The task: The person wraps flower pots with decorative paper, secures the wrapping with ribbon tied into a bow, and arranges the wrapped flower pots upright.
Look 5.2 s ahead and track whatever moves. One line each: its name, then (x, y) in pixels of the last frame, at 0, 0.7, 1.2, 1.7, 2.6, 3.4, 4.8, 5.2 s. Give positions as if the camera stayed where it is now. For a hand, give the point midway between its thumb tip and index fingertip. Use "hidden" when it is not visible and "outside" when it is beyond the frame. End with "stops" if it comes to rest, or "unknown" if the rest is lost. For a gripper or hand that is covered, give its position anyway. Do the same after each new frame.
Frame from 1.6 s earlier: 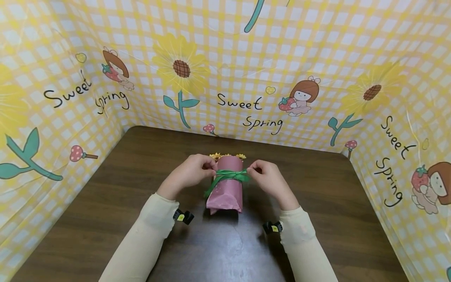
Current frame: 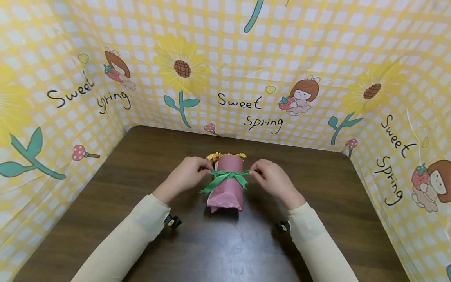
left hand: (204, 172) (202, 173) (200, 173) (200, 173) (198, 173) (197, 174) (196, 183) (205, 184)
right hand: (243, 174) (245, 174) (245, 173) (247, 173) (249, 174) (248, 176) (247, 184) (242, 184)

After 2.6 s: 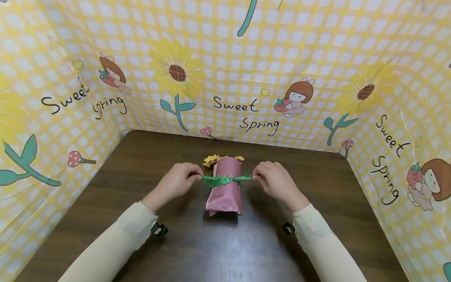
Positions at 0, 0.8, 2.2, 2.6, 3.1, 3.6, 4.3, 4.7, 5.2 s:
pink-wrapped pot of yellow flowers: (225, 186) (225, 186) (225, 186) (225, 186) (224, 186) (223, 186) (225, 181) (228, 174) (230, 167)
left hand: (195, 176) (194, 177) (193, 186) (202, 187) (209, 185) (211, 186) (212, 181) (215, 177) (215, 175)
right hand: (246, 177) (245, 179) (244, 186) (239, 186) (229, 184) (227, 185) (228, 180) (230, 174) (232, 171)

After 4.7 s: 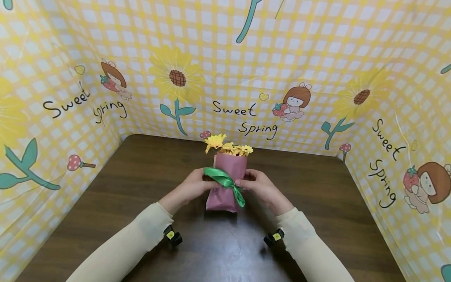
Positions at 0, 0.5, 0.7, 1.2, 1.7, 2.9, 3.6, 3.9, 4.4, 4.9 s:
green satin ribbon: (228, 182) (228, 183) (227, 184) (226, 188) (225, 191) (226, 198) stops
left hand: (214, 180) (214, 178) (215, 176) (210, 179) (206, 183) (206, 187) stops

